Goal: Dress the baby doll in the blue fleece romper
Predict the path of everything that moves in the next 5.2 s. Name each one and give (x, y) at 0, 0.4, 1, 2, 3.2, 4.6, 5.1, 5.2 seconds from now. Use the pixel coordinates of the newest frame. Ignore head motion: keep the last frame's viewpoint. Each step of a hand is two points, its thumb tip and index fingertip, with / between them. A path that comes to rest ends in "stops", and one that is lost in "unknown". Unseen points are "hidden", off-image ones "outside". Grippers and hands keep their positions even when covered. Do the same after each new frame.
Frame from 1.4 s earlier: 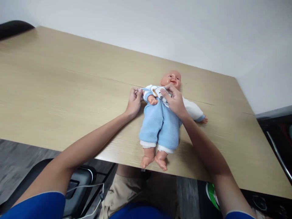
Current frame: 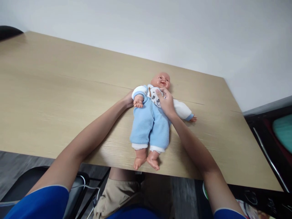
right hand: (156, 88)/(156, 93) (156, 88)/(156, 93) (158, 88)/(158, 93) (185, 120)/(189, 114) (179, 102)/(181, 105) unknown

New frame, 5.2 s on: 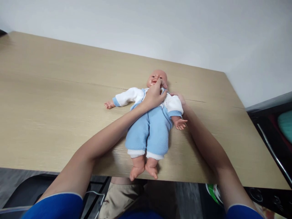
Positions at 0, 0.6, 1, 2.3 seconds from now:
left hand: (165, 91)/(167, 88) (166, 94)/(167, 90) (166, 93)/(167, 90) (175, 110)/(179, 99)

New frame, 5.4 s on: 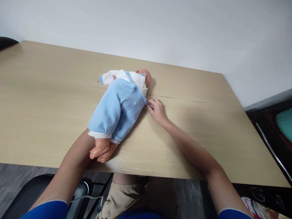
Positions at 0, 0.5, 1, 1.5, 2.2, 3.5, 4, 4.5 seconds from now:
baby doll in white top: (124, 102) (132, 105) (141, 108) (151, 112) (153, 113) (161, 126) outside outside
blue fleece romper: (120, 109) (130, 114) (139, 119) (150, 124) (151, 121) (160, 144) outside outside
right hand: (147, 106)/(146, 107) (157, 107)/(156, 110) (172, 118)/(173, 120) (190, 105)/(177, 107) (183, 108)/(176, 109) (176, 136)/(189, 113) outside outside

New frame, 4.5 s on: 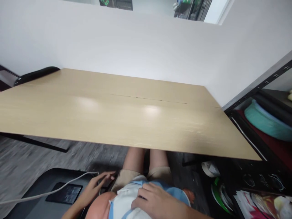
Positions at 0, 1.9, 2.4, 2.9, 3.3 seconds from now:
baby doll in white top: (132, 202) (138, 213) (137, 216) stops
blue fleece romper: (171, 194) (165, 206) (167, 206) (165, 206) (165, 207)
left hand: (115, 174)/(118, 173) (132, 183)/(124, 193) (124, 199)/(121, 202) (124, 195)/(124, 196) (126, 192)/(126, 193)
right hand: (135, 214)/(131, 206) (135, 185)/(137, 180) (152, 173)/(152, 170) (174, 192)/(179, 196) (177, 200)/(182, 207)

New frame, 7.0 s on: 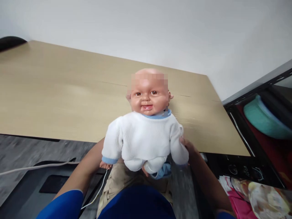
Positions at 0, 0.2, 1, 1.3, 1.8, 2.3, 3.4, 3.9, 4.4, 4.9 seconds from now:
baby doll in white top: (147, 137) (148, 125) (148, 110) (148, 104) (149, 103) (149, 103) (149, 98) stops
blue fleece romper: (162, 171) (162, 171) (162, 171) (162, 171) (162, 171) (162, 171) (162, 171) (162, 167) (159, 161) (157, 166)
right hand: (174, 132)/(170, 135) (169, 117)/(165, 120) (164, 106)/(167, 97) (161, 109)/(170, 98) (162, 110)/(167, 99) (162, 110)/(167, 99) (172, 121)/(180, 110) (171, 162)/(172, 158) (169, 154)/(167, 151) (160, 176)/(161, 154)

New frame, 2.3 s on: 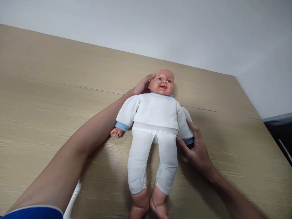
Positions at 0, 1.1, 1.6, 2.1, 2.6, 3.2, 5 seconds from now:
blue fleece romper: (169, 216) (169, 216) (172, 213) (165, 191) outside (196, 194) (178, 142)
left hand: (157, 69)/(165, 82) (151, 81)/(145, 83) outside outside outside unknown
right hand: (177, 137)/(185, 119) (203, 177)/(224, 162) outside/(188, 209) (183, 201)/(178, 187) outside unknown

